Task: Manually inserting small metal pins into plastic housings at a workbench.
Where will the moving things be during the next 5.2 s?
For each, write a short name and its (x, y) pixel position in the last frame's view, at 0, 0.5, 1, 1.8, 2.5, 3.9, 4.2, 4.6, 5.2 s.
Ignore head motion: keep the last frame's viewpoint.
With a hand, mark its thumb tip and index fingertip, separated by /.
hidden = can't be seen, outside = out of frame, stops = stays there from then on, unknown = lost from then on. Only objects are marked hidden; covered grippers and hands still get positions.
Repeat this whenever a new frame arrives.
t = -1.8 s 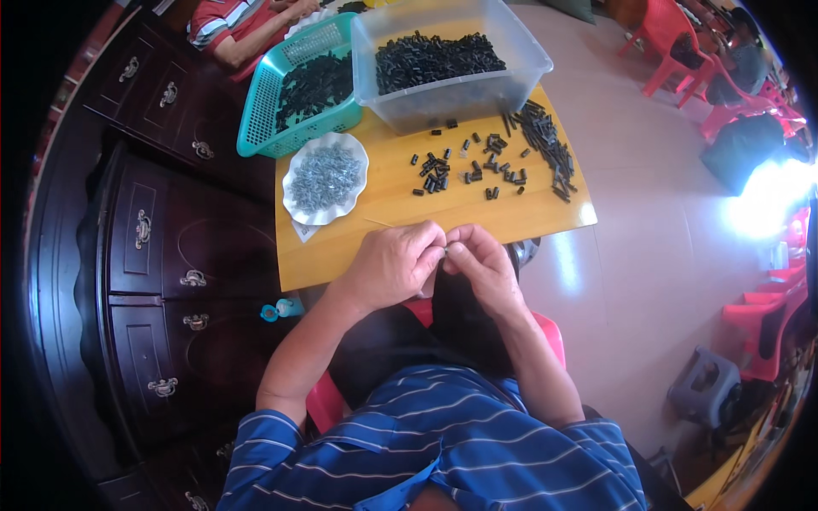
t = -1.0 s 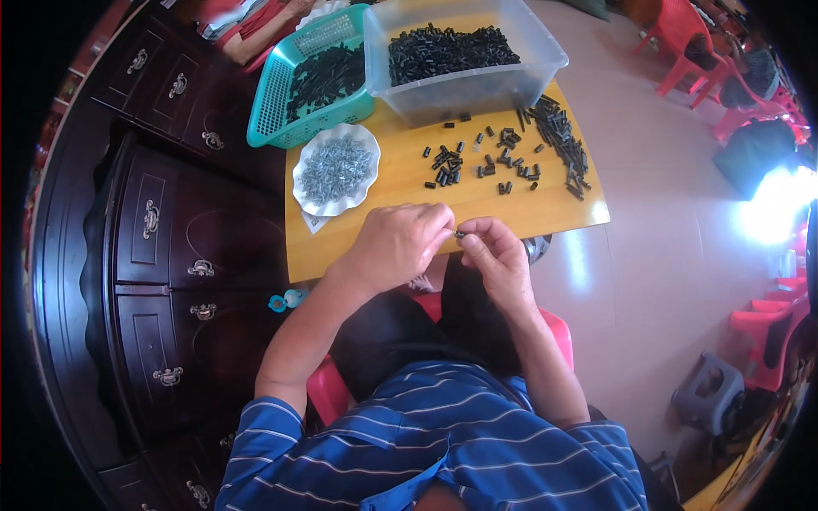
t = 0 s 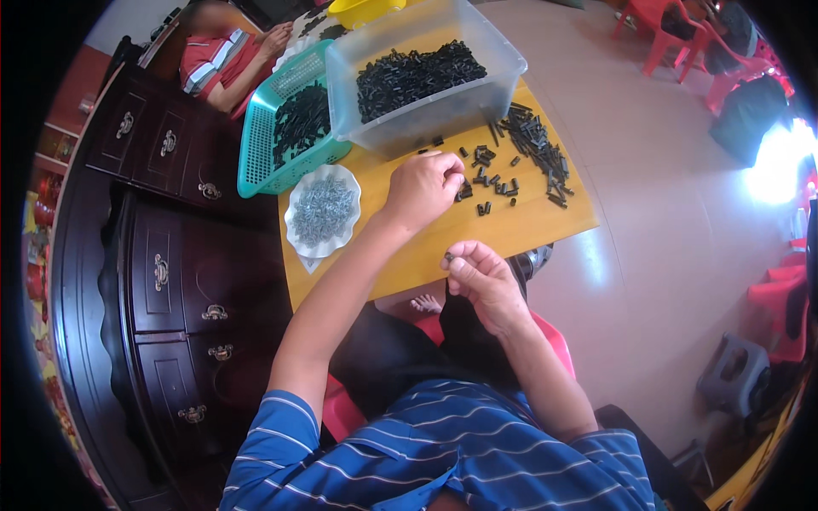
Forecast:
small black plastic housing: (449, 257) (447, 257) (449, 257) (439, 268) (437, 271) (433, 273) (434, 273) (430, 268) (416, 261)
small black plastic insert: hidden hidden (431, 210) (428, 266) (428, 269) hidden hidden hidden hidden
left hand: (459, 175)/(457, 173) (471, 164)/(468, 162) (426, 213)/(425, 208) (420, 266)/(419, 262) (423, 269)/(421, 267) (431, 286)/(434, 255) (432, 282)/(433, 258) (428, 276)/(425, 257) (417, 273)/(415, 252)
right hand: (456, 260)/(450, 252) (456, 261)/(451, 253) (456, 259)/(451, 253) (443, 271)/(442, 263) (438, 276)/(439, 268) (446, 269)/(432, 270) (450, 267)/(434, 267) (459, 259)/(441, 259) (460, 258)/(444, 258)

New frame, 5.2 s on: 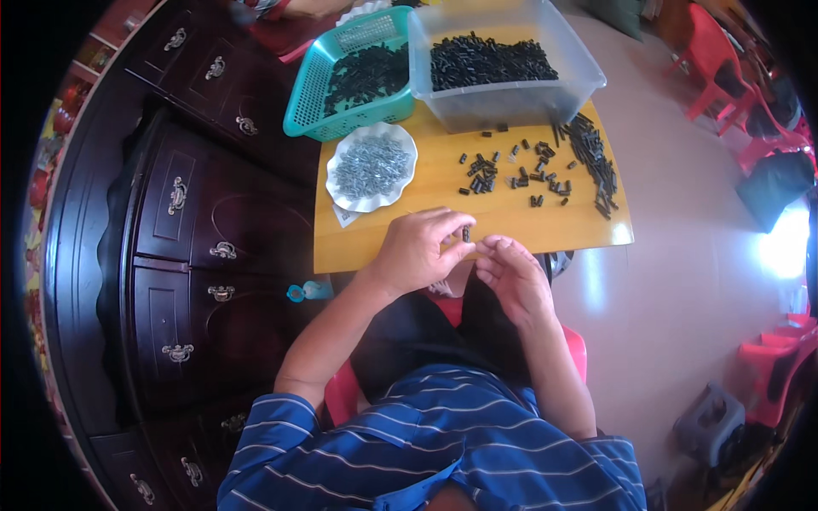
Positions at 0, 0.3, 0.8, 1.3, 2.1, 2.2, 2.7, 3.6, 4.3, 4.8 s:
small black plastic housing: hidden hidden (465, 191) (473, 210) (491, 247) stops
left hand: (464, 248)/(468, 226) (377, 166)/(382, 147) (441, 197)/(444, 185) (467, 210)/(466, 206) (481, 150)/(484, 142) (486, 148)/(489, 140) (495, 151)/(494, 150) (473, 235)/(473, 231) (480, 248)/(487, 235) (479, 176)/(476, 171)

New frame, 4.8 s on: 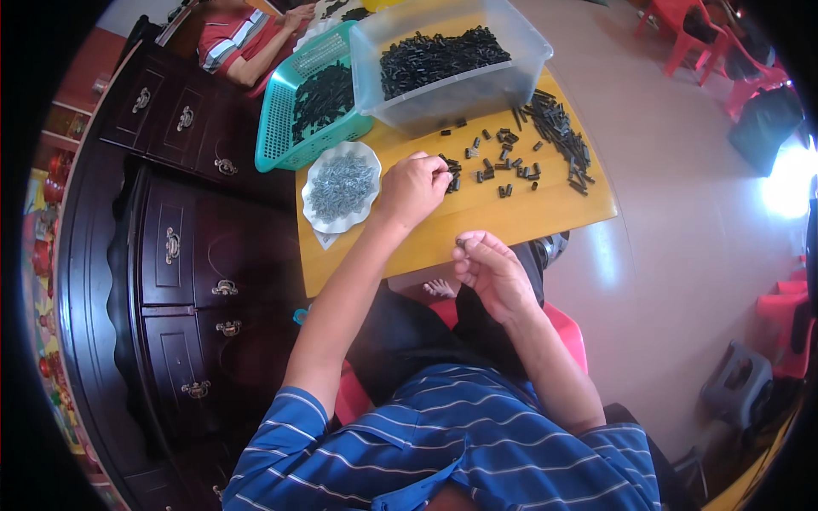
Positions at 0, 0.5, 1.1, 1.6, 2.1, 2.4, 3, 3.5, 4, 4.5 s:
small black plastic housing: (460, 243) (460, 243) (461, 243) (462, 242) (457, 247) (457, 247) (455, 252) (452, 257) (447, 260) (453, 248)
small black plastic insert: hidden hidden hidden (449, 224) (452, 243) (451, 245) (450, 250) hidden hidden hidden
left hand: (445, 175)/(443, 171) (448, 172)/(446, 164) (448, 167)/(448, 162) (443, 225)/(446, 215) (445, 246)/(447, 236) (444, 249)/(446, 239) (440, 252)/(441, 245) (440, 254)/(444, 250) (439, 259)/(445, 251) (452, 259)/(452, 223)
right hand: (473, 241)/(464, 238) (471, 241)/(462, 238) (472, 241)/(463, 240) (474, 241)/(466, 238) (468, 244)/(460, 243) (470, 244)/(461, 241) (463, 248)/(459, 250) (465, 253)/(460, 256) (460, 255)/(450, 259) (466, 246)/(454, 248)

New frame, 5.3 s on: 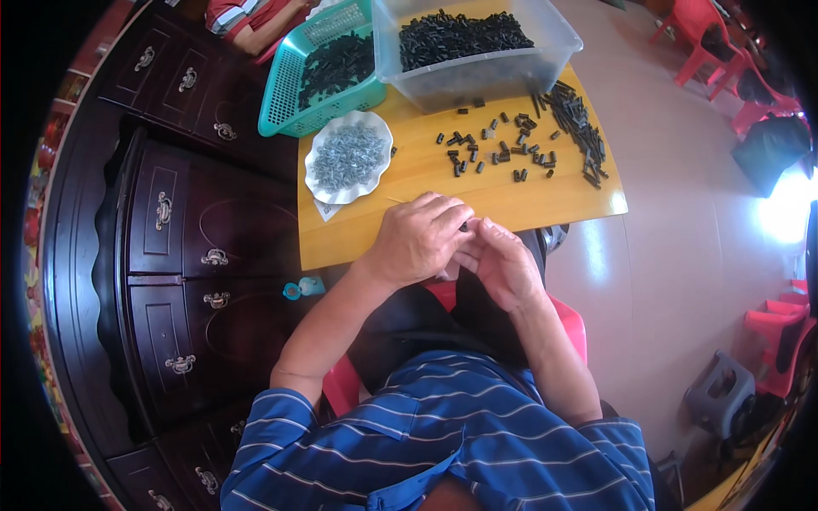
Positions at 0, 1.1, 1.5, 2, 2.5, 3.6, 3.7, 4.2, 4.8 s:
small black plastic housing: hidden hidden hidden (480, 169) (486, 179) (498, 217) (497, 217) (494, 218) (476, 226)
left hand: (467, 234)/(465, 212) (472, 246)/(475, 221) (399, 153)/(398, 150) (476, 179)/(471, 171) (484, 183)/(479, 182) (487, 167)/(487, 162) (487, 168)/(487, 163) (470, 181)/(466, 178) (448, 227)/(446, 224)
right hand: (487, 222)/(467, 224) (484, 223)/(461, 232) (466, 237)/(449, 244) (468, 234)/(458, 240) (487, 221)/(477, 219) (505, 215)/(499, 213) (505, 215)/(500, 213) (507, 215)/(499, 214) (484, 222)/(480, 217)

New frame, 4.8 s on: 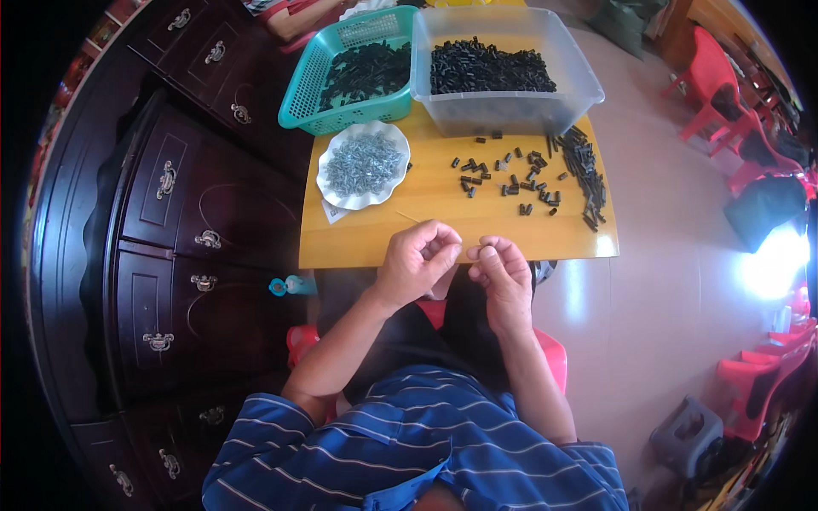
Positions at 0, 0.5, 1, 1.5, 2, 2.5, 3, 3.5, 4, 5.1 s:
small black plastic housing: (479, 250) (472, 251) (462, 258) (470, 260) (468, 258) stops
small black plastic insert: hidden hidden hidden hidden hidden (452, 184) (449, 231) (460, 251) (459, 253) hidden
left hand: (453, 248)/(451, 244) (448, 255)/(455, 250) (452, 253)/(458, 243) (462, 187)/(464, 182) (475, 168)/(474, 165) (451, 186)/(447, 185) (445, 236)/(447, 228) (452, 253)/(456, 247) (450, 252)/(453, 248) (457, 274)/(477, 236)
right hand: (488, 248)/(484, 243) (479, 253)/(469, 244) (470, 259)/(462, 252) (485, 257)/(471, 253) (483, 256)/(469, 254) (481, 256)/(469, 252) (476, 257)/(467, 251) (474, 258)/(467, 252) (474, 259)/(467, 255) (469, 259)/(458, 259)

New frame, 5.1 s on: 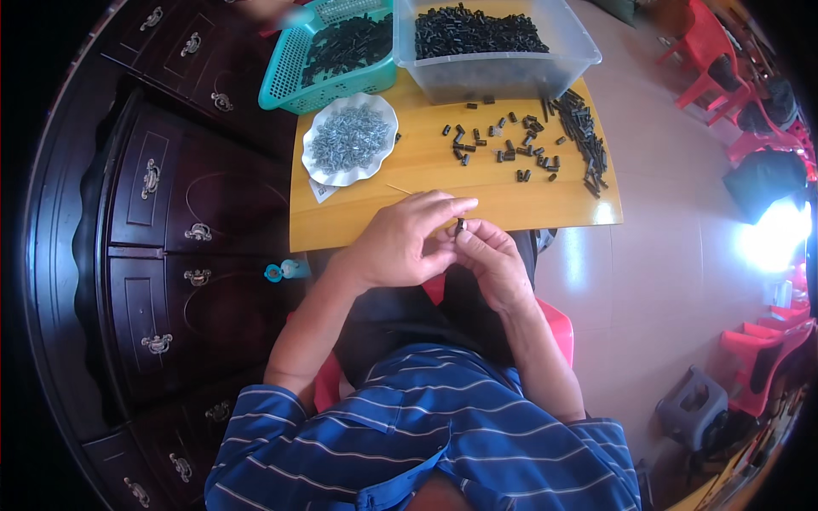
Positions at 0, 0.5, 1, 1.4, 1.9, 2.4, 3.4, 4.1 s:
left hand: (453, 246)/(472, 205) (461, 245)/(467, 215) (463, 246)/(469, 213) (462, 247)/(467, 220) (461, 242)/(458, 222) (372, 152)/(379, 144) (480, 130)/(484, 113) (484, 160)/(486, 145)
right hand: (465, 230)/(454, 231) (475, 230)/(460, 228) (472, 229)/(455, 231) (472, 232)/(460, 235) (471, 228)/(452, 230) (464, 233)/(450, 235) (445, 244)/(431, 247) (473, 237)/(454, 236)

